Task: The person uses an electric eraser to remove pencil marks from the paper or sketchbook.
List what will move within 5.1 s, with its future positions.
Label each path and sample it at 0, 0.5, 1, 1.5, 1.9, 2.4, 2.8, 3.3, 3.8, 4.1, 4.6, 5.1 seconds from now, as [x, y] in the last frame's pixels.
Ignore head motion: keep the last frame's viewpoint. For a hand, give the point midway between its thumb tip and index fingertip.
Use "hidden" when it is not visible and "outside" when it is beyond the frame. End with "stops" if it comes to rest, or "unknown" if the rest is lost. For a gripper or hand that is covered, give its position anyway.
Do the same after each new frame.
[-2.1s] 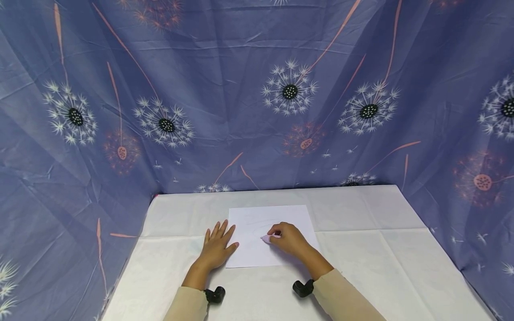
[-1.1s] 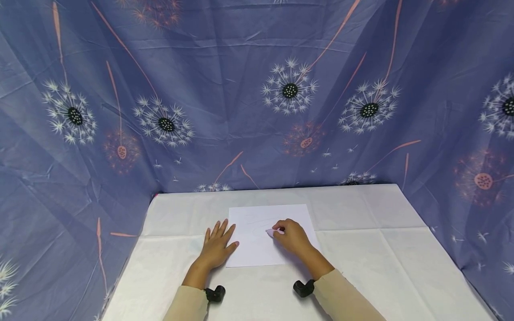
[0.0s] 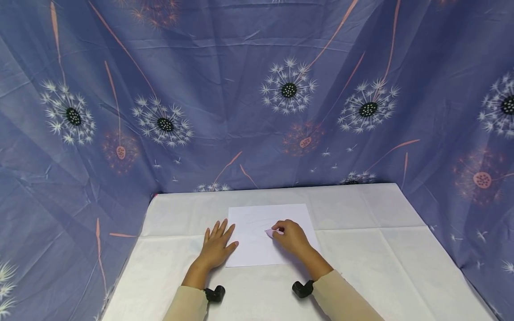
small lilac electric eraser: [271, 233] [276, 230] [278, 229] [278, 229] [281, 229] [282, 228] [281, 228] [285, 228] [283, 229] [281, 228] [286, 228] [289, 230]
right hand: [277, 233] [282, 231] [283, 229] [284, 230] [286, 230] [288, 229] [286, 229] [291, 229] [288, 229] [286, 229] [292, 229] [296, 230]

